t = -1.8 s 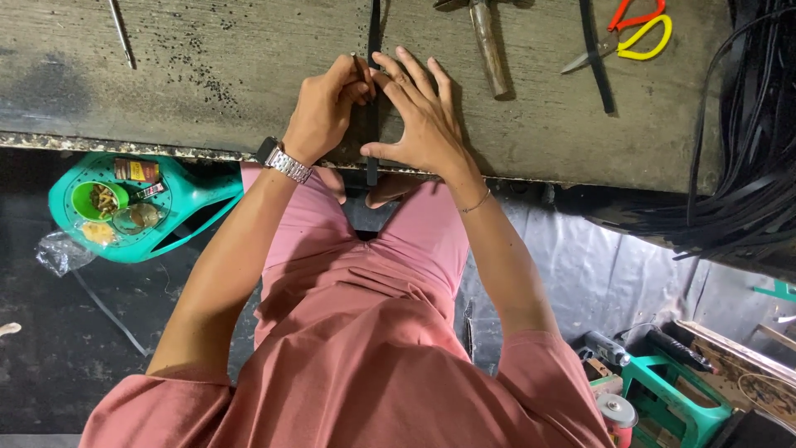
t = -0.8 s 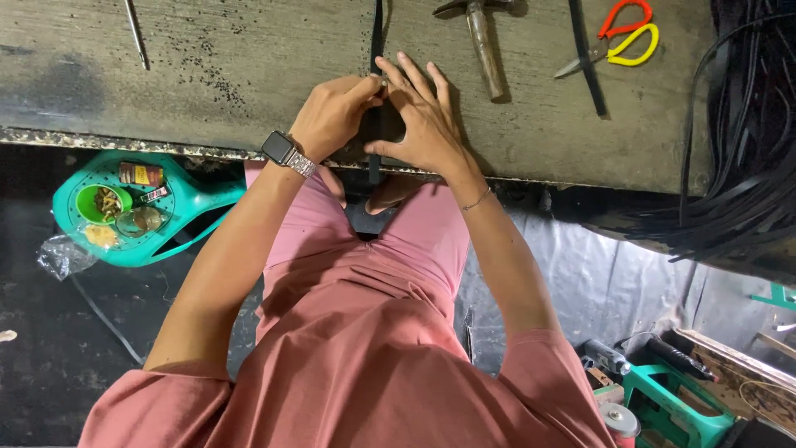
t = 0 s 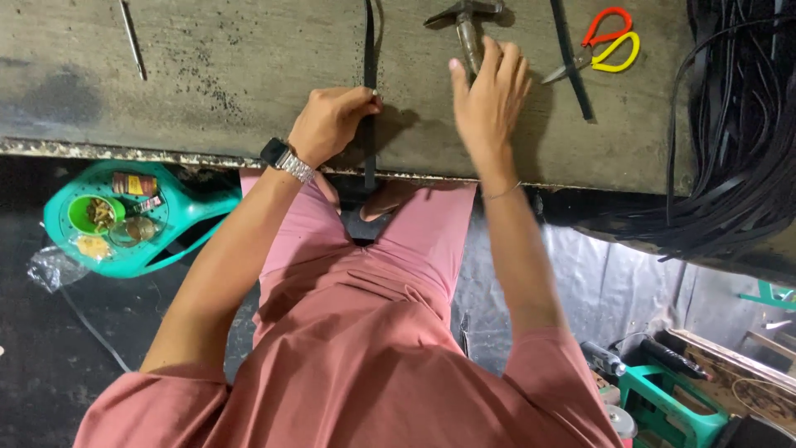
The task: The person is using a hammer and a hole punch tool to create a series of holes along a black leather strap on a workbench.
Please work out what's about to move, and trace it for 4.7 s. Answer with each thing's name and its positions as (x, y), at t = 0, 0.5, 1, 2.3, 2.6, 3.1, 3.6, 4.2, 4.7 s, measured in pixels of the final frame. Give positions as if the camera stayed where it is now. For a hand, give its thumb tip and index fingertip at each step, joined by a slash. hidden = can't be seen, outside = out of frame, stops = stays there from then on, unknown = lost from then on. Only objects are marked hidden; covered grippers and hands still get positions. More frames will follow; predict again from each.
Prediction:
wooden-handled hammer: (471, 47) (441, 110) (427, 111) (490, 61) (490, 61) (490, 61) (490, 61) (448, 89) (426, 106)
thin metal hole punch: (376, 97) (378, 100) (383, 92) (340, 64) (346, 65) (352, 66) (367, 86) (375, 86) (377, 92)
left hand: (374, 103)/(373, 109) (374, 101)/(371, 109) (376, 103)/(372, 106) (357, 70)/(357, 79) (357, 73)/(359, 80) (363, 75)/(362, 81) (370, 87)/(366, 94) stops
right hand: (458, 64)/(476, 49) (437, 134)/(451, 146) (428, 149)/(448, 163) (366, 126)/(367, 84) (365, 127)/(373, 93) (365, 127)/(372, 89) (443, 82)/(471, 54) (431, 112)/(438, 108) (426, 124)/(443, 137)

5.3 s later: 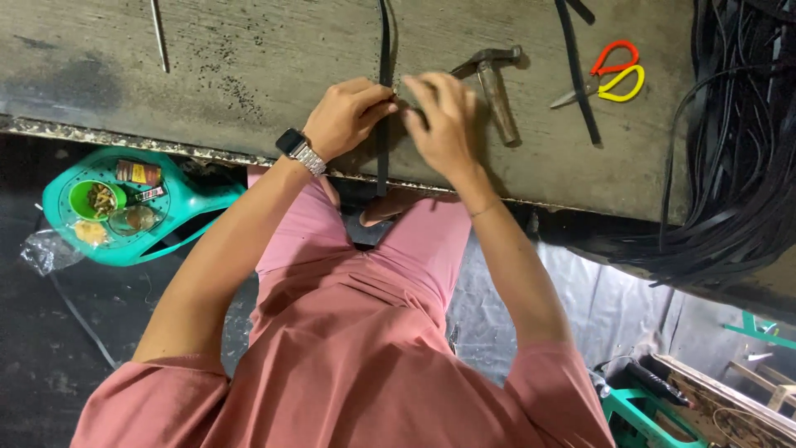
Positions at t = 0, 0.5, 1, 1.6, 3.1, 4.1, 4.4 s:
wooden-handled hammer: (495, 92) (495, 92) (495, 92) (495, 92) (506, 75) (498, 88) (498, 88)
thin metal hole punch: (394, 98) (346, 28) (368, 77) (373, 85) (389, 101) (356, 72) (364, 83)
left hand: (392, 104)/(389, 99) (355, 40)/(358, 56) (379, 88)/(379, 93) (376, 93)/(377, 101) (389, 105)/(383, 105) (369, 82)/(366, 94) (377, 92)/(373, 99)
right hand: (413, 103)/(410, 78) (382, 117)/(388, 99) (378, 133)/(387, 100) (378, 132)/(389, 99) (491, 84)/(514, 80) (383, 137)/(384, 101) (379, 134)/(385, 100)

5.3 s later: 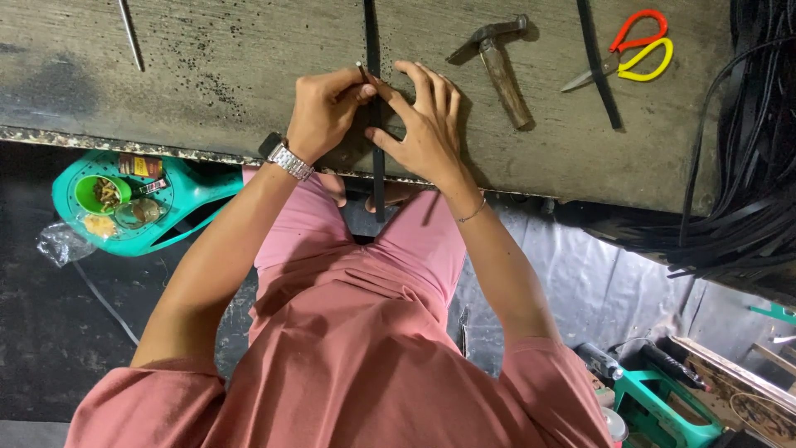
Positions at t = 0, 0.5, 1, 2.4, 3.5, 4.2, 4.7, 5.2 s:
wooden-handled hammer: (500, 72) (497, 66) (415, 109) (502, 69) (502, 69) (502, 69) (492, 65) (450, 107)
thin metal hole punch: (363, 73) (372, 80) hidden (382, 95) (355, 74) (362, 83) (375, 91) (381, 97)
long black leather strap: (377, 109) (375, 107) (375, 115) (375, 115) (372, 114) (372, 117) (373, 116) (373, 125)
left hand: (370, 83)/(367, 89) (374, 88)/(369, 100) (371, 89)/(372, 97) (381, 101)/(380, 98) (368, 87)/(366, 94) (364, 91)/(365, 105) (373, 96)/(371, 104) (378, 100)/(375, 100)
right hand: (364, 127)/(371, 80) (486, 82)/(510, 69) (420, 128)/(439, 133) (410, 101)/(411, 65) (369, 136)/(369, 83) (368, 133)/(376, 86) (483, 79)/(500, 82) (451, 135)/(460, 127)

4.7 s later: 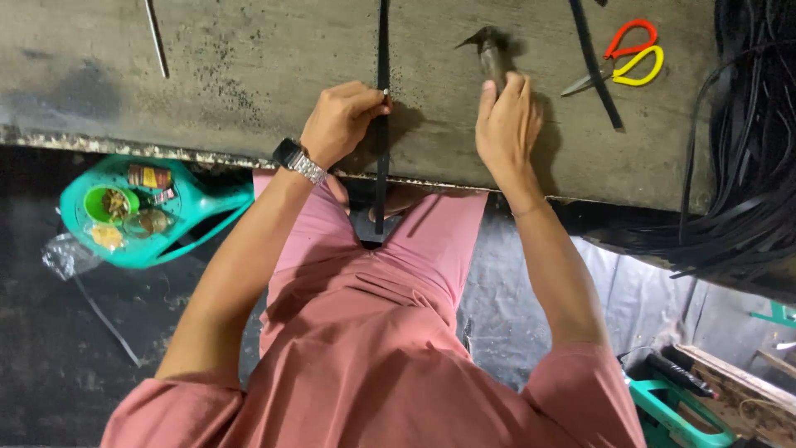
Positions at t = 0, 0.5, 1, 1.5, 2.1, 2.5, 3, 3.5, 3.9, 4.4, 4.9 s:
wooden-handled hammer: (495, 71) (461, 103) (498, 84) (501, 85) (501, 85) (501, 85) (501, 85) (498, 73) (435, 105) (509, 77) (495, 74)
thin metal hole punch: (386, 96) (391, 102) (390, 97) (383, 98) (355, 66) (364, 80) (368, 81) (385, 92) (387, 93) (390, 100) (386, 102)
left hand: (384, 100)/(381, 107) (388, 105)/(385, 104) (388, 108)/(385, 104) (388, 99)/(382, 106) (368, 74)/(367, 87) (376, 92)/(373, 97) (372, 91)/(377, 100) (383, 103)/(382, 101) (385, 102)/(387, 102) (386, 104)/(384, 101) (376, 106)/(383, 107)
right hand: (486, 84)/(502, 87) (463, 129)/(470, 124) (490, 105)/(504, 112) (379, 124)/(383, 106) (373, 153)/(380, 101) (377, 139)/(384, 101) (374, 136)/(387, 105) (488, 88)/(500, 92) (434, 128)/(448, 133) (489, 88)/(509, 100) (385, 117)/(386, 96)

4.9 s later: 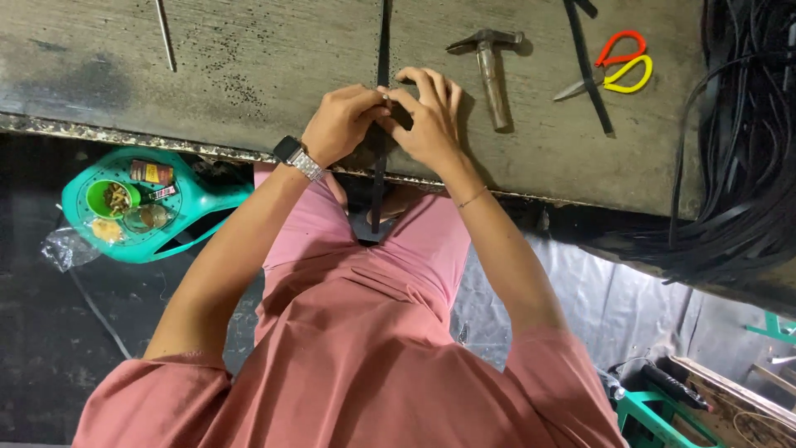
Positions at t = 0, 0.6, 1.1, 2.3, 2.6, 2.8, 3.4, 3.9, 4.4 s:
wooden-handled hammer: (491, 77) (491, 77) (491, 77) (522, 97) (497, 74) (506, 61) (500, 72) stops
thin metal hole punch: (386, 100) (366, 62) (372, 64) (391, 80) (393, 82) (395, 84) (337, 1) (370, 45) (375, 51)
long black leather strap: (381, 124) (381, 108) (382, 103) (380, 109) (380, 105) (385, 109) (382, 97) stops
left hand: (376, 104)/(383, 105) (378, 71)/(376, 78) (376, 74)/(378, 82) (387, 88)/(390, 83) (387, 88)/(389, 88) (393, 93)/(392, 91) (349, 10)/(355, 36) (374, 55)/(379, 61) (374, 59)/(381, 70)
right hand: (385, 115)/(386, 94) (380, 120)/(380, 74) (381, 118)/(383, 76) (464, 117)/(468, 124) (482, 97)/(489, 121) (495, 82)/(518, 80) (381, 103)/(385, 81) (378, 108)/(382, 62) (385, 100)/(394, 59)

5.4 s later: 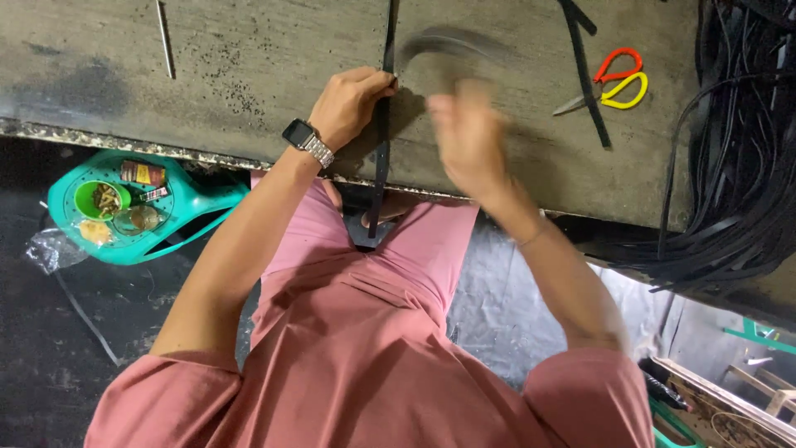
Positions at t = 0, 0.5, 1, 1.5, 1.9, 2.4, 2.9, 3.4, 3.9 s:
wooden-handled hammer: (463, 77) (496, 63) (504, 82) (504, 82) (504, 82) (504, 82) (501, 74) (443, 125) (484, 109)
thin metal hole punch: (394, 80) (394, 83) (322, 33) (375, 90) (381, 93) (384, 97) (391, 103) (397, 109) (397, 114)
long black leather strap: (384, 109) (384, 114) (384, 114) (390, 128) (390, 130) (391, 130) (390, 129) (392, 132) (388, 140)
left hand: (380, 94)/(387, 96) (392, 95)/(391, 88) (338, 42)/(344, 50) (384, 99)/(383, 103) (384, 105)/(385, 108) (378, 109)/(389, 112) (389, 114)/(388, 116) (391, 116)/(399, 111) (396, 119)/(390, 121)
right hand: (469, 118)/(478, 114) (473, 90)/(490, 65) (377, 121)/(378, 79) (379, 154)/(386, 105) (378, 154)/(387, 101) (377, 155)/(388, 104) (498, 94)/(510, 84) (439, 150)/(458, 157) (471, 129)/(487, 135)

